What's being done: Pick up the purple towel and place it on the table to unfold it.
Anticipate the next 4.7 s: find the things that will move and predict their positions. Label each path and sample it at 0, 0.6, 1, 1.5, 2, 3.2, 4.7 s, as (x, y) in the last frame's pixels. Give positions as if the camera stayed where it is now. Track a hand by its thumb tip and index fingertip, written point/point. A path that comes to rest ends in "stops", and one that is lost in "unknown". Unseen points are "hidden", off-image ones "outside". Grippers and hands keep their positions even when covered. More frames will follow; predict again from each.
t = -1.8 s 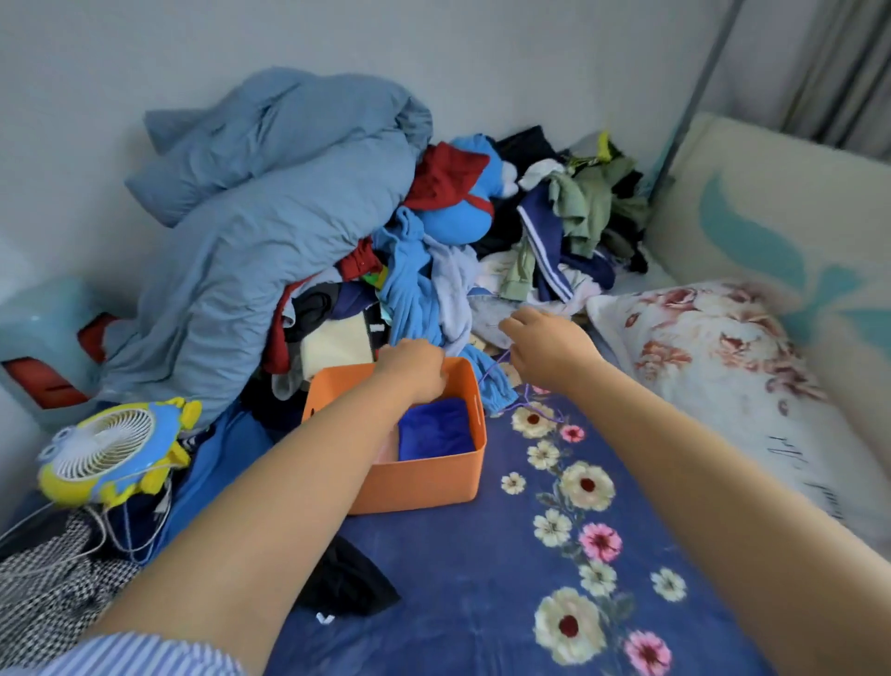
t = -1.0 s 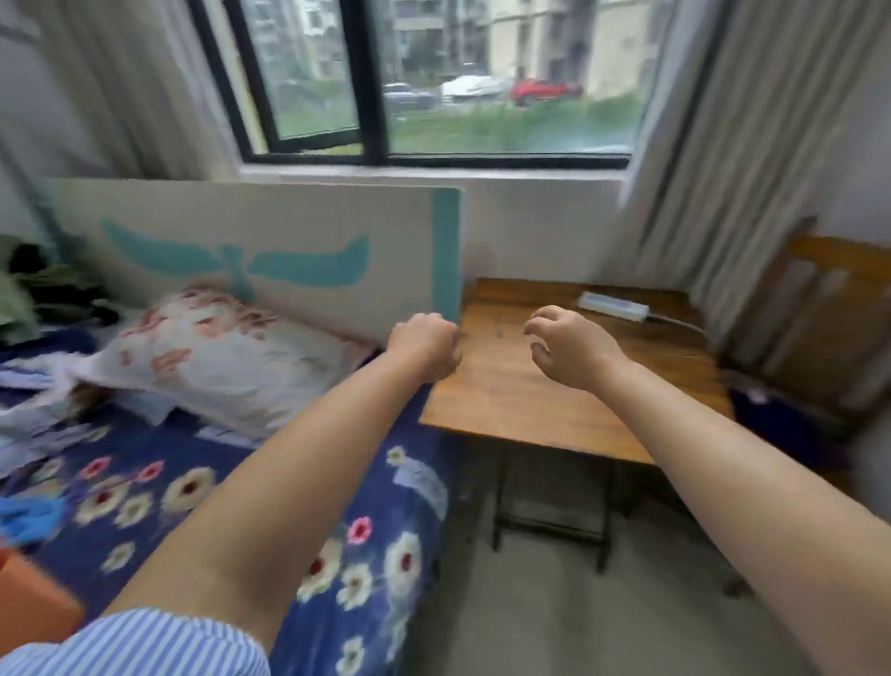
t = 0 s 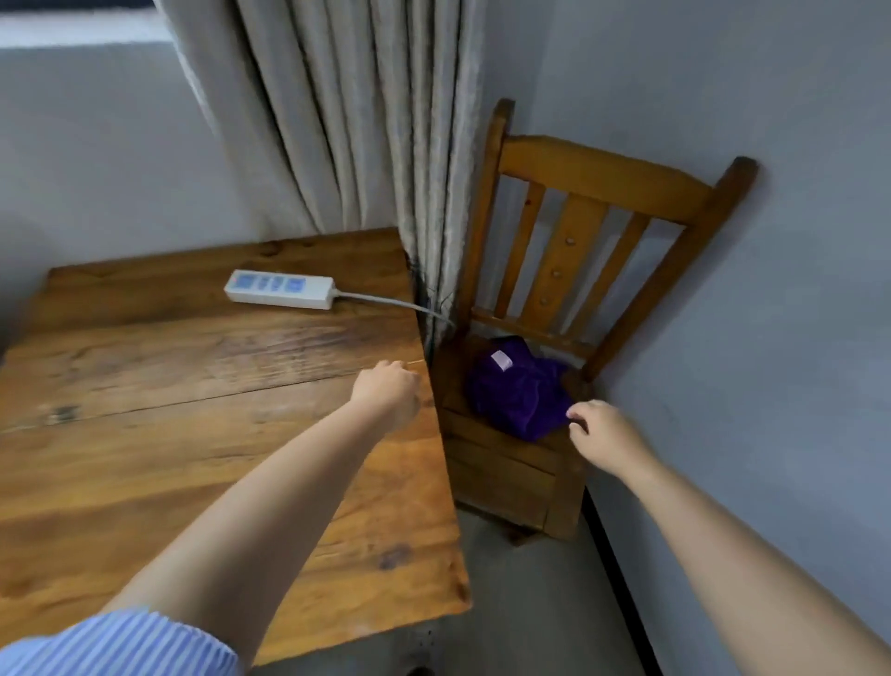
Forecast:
purple towel: (519, 390) (519, 390) (513, 381) (508, 372) (292, 286) (257, 436) (130, 474)
left hand: (416, 389)/(412, 381) (431, 374)/(410, 352) (430, 377)/(409, 360) (432, 384)/(415, 353) (134, 384)/(129, 362) (137, 451)/(138, 447) outside
right hand: (572, 422)/(566, 410) (512, 430)/(521, 411) (517, 408)/(515, 409) (531, 338)/(525, 332) (167, 157)/(163, 164) (343, 421)/(329, 408) (232, 510)/(204, 499)

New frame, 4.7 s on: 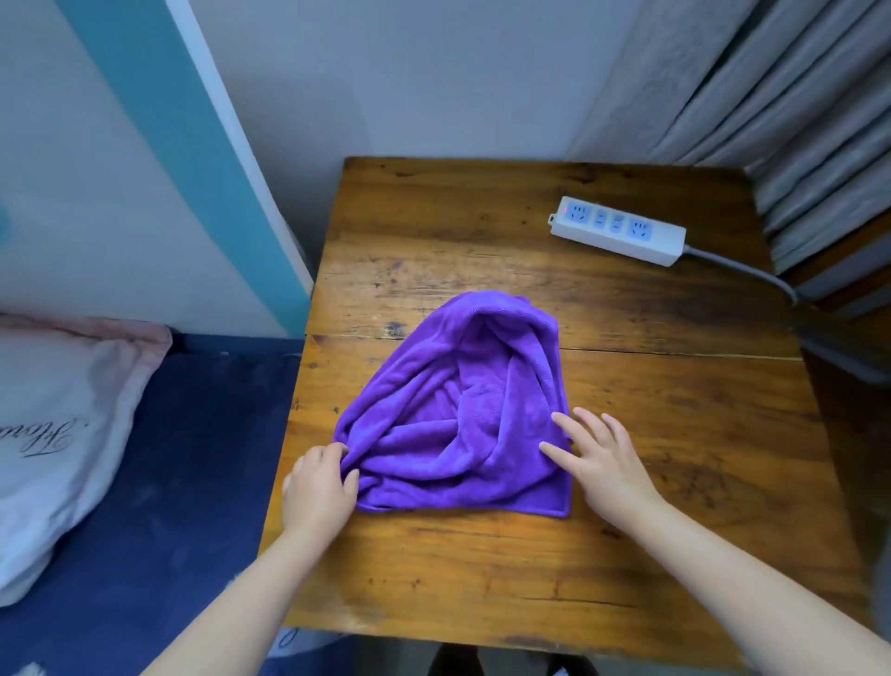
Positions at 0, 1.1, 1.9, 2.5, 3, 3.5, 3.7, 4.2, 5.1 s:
purple towel: (466, 411) (415, 377) (445, 374) (636, 234) (575, 368) (566, 359) (606, 225) (591, 160) (509, 414)
left hand: (348, 467)/(338, 445) (323, 456)/(309, 481) (306, 422)/(319, 424) (335, 17)/(339, 64) (373, 307)/(367, 347) (407, 277)/(386, 298) outside (388, 54)/(372, 125) (384, 433)/(378, 430)
right hand: (594, 485)/(559, 464) (476, 350)/(476, 347) (582, 398)/(578, 400) outside (839, 334)/(820, 345) (753, 286)/(745, 280) outside outside (629, 398)/(628, 395)

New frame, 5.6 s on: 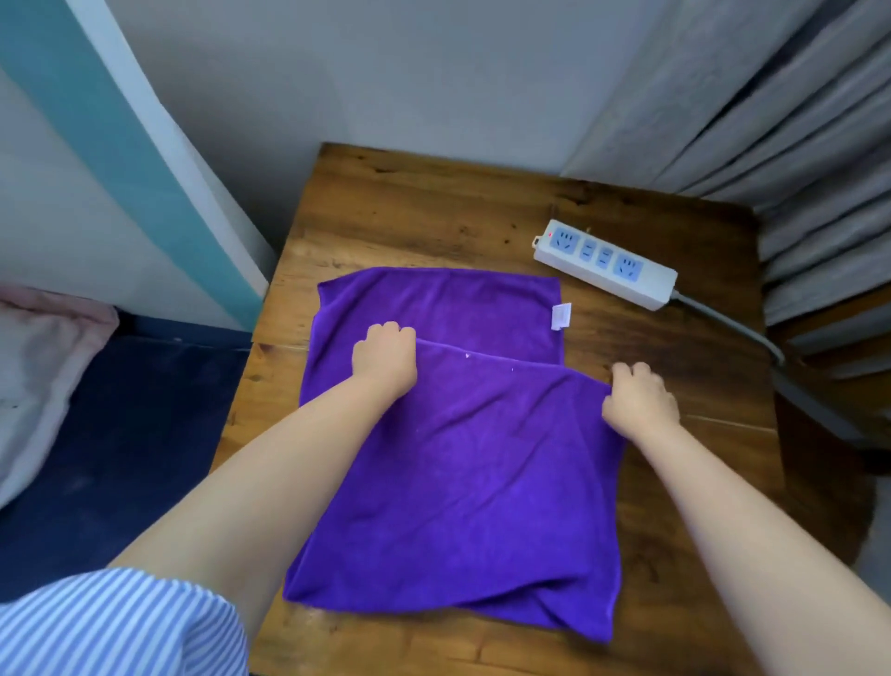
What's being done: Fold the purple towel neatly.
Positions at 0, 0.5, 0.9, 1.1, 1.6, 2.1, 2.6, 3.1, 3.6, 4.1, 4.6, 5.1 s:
purple towel: (466, 446) (461, 436) (433, 404) (434, 397) (434, 394) (424, 419) (457, 333) (444, 358) (462, 367) (441, 430) (425, 507) (435, 450)
left hand: (400, 350)/(400, 336) (386, 336)/(386, 338) (318, 269)/(317, 276) (340, 272)/(328, 273) (331, 272)/(317, 277) (284, 275)/(265, 285) (190, 95)/(184, 65) (88, 106)/(89, 102) outside (213, 455)/(225, 443) (265, 469)/(266, 459) (321, 352)/(323, 358)
right hand: (617, 393)/(620, 367) (594, 349)/(596, 356) (541, 271)/(533, 275) (532, 294)/(525, 280) (515, 290)/(520, 297) (532, 287)/(535, 297) (835, 142)/(831, 116) outside outside (676, 542)/(650, 527) (608, 514)/(594, 508) (580, 407)/(573, 412)

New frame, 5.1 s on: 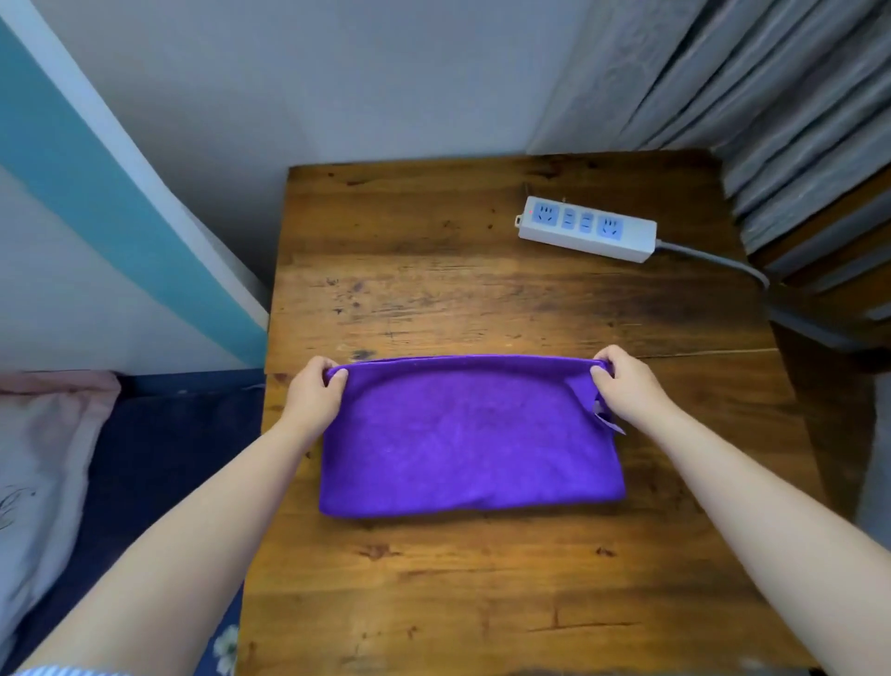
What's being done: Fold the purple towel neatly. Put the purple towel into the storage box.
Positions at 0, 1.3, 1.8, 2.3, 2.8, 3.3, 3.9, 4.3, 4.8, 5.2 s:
purple towel: (471, 435) (469, 430) (469, 427) (390, 433) (389, 440) (393, 435) (406, 505) outside hidden hidden
left hand: (340, 368)/(343, 373) (475, 455)/(443, 448) (484, 430)/(462, 383) (300, 517)/(293, 500) (341, 510)/(312, 482) (330, 490)/(310, 471) (365, 553)/(357, 538) outside unknown
right hand: (596, 365)/(590, 370) (601, 467)/(627, 467) (593, 446)/(605, 452) (389, 426)/(402, 398) (473, 575)/(448, 499) (484, 541)/(461, 492) (483, 484)/(428, 442) outside unknown

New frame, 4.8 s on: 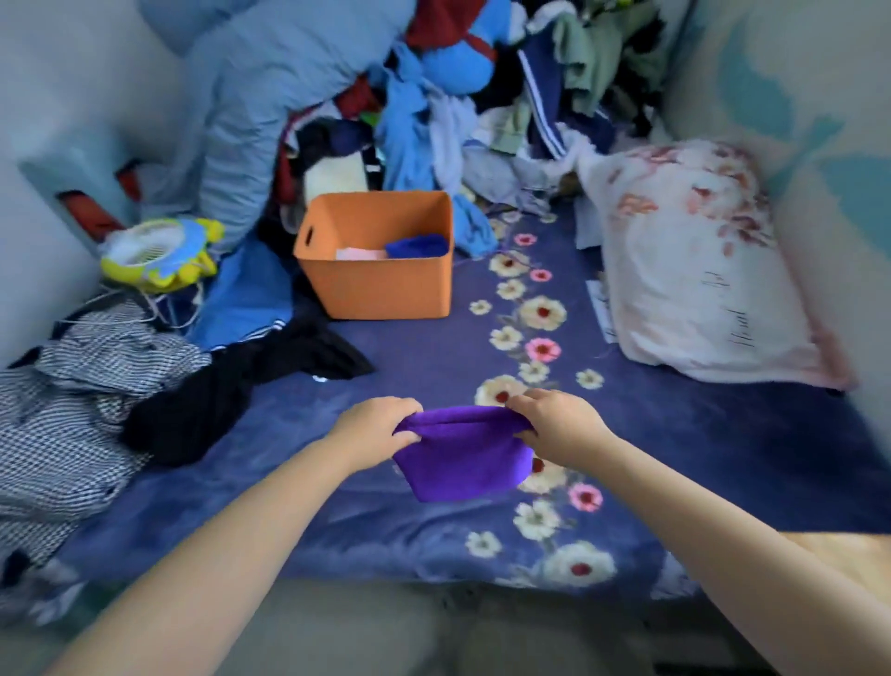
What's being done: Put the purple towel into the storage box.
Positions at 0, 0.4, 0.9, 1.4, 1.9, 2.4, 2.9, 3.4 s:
purple towel: (466, 452) (373, 339) (352, 213) (342, 194) (355, 258) (353, 258) (358, 270) (345, 246)
left hand: (417, 427)/(417, 418) (335, 326)/(331, 323) (316, 209)/(317, 211) (313, 193)/(315, 194) (327, 271)/(334, 277) (317, 241)/(318, 231) (309, 226)/(306, 206) (303, 228)/(300, 207)
right hand: (513, 422)/(506, 395) (415, 320)/(414, 308) (383, 201)/(381, 193) (366, 199)/(365, 192) (375, 278)/(371, 276) (367, 250)/(387, 247) (379, 278)/(388, 259) (366, 231)/(373, 230)

